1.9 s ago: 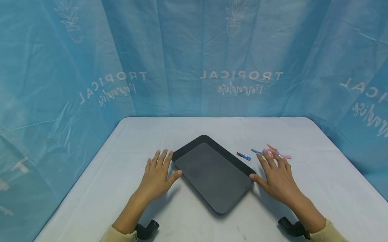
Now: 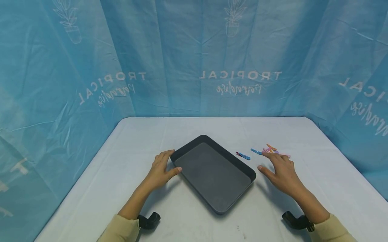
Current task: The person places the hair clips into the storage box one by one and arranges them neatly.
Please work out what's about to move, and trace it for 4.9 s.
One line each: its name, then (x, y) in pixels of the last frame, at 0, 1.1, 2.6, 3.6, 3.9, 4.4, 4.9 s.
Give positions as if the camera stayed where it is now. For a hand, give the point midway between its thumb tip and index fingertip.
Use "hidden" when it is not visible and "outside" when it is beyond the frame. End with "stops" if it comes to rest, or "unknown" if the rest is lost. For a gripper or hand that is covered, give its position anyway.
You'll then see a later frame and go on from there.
dark gray rectangular tray: (212, 175) (212, 174) (220, 183) stops
left hand: (174, 159) (177, 159) (182, 166) unknown
right hand: (256, 160) (258, 157) (239, 155) stops

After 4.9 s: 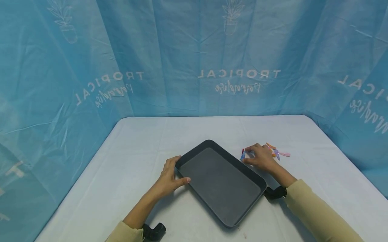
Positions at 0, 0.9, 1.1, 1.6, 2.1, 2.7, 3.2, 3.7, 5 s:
blue snap hair clip: (243, 157) (245, 155) (243, 154) (243, 147) (232, 145) (213, 154) (204, 164) (197, 171) (195, 185)
right hand: (240, 154) (239, 154) (238, 154) (238, 147) (227, 145) (208, 154) (199, 163) (193, 170) (190, 184)

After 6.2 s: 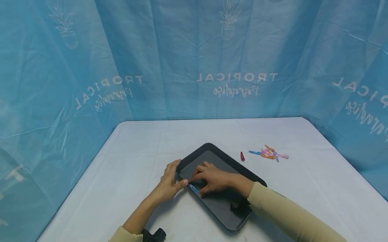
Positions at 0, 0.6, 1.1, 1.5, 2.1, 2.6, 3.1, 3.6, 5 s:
red snap hair clip: (243, 157) (243, 157) (243, 157) (243, 157) (243, 157) (243, 157) (242, 156) (241, 156) (240, 144)
right hand: (189, 189) (196, 175) (211, 158) (224, 150) (234, 149) (237, 153) (237, 155) (236, 156) (234, 145)

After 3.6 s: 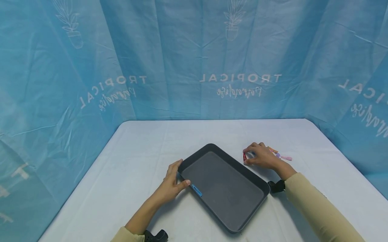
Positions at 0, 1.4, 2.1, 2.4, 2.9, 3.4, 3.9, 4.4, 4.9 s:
red snap hair clip: (244, 157) (243, 145) (224, 148) (212, 158) (203, 172) (201, 182) (200, 184) (200, 186) (200, 187)
right hand: (239, 157) (237, 146) (218, 149) (206, 158) (198, 171) (196, 181) (195, 184) (195, 187) (195, 187)

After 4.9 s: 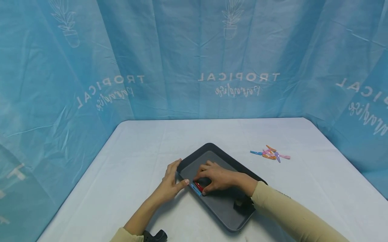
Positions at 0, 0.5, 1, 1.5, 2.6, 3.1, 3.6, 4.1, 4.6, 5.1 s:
right hand: (193, 187) (193, 187) (195, 182) (205, 163) (245, 148) (251, 152) (253, 154) (251, 156) (252, 154) (252, 151)

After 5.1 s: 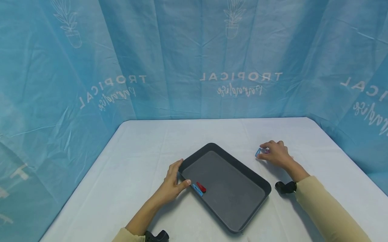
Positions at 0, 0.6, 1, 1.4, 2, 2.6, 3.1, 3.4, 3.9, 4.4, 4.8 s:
blue snap hair clip: (258, 152) (258, 152) (258, 152) (256, 149) (247, 142) (228, 147) (215, 158) (210, 166) (205, 177) (204, 183) (204, 184)
right hand: (254, 151) (253, 151) (253, 151) (251, 148) (241, 142) (223, 147) (209, 158) (204, 165) (200, 176) (199, 182) (199, 183)

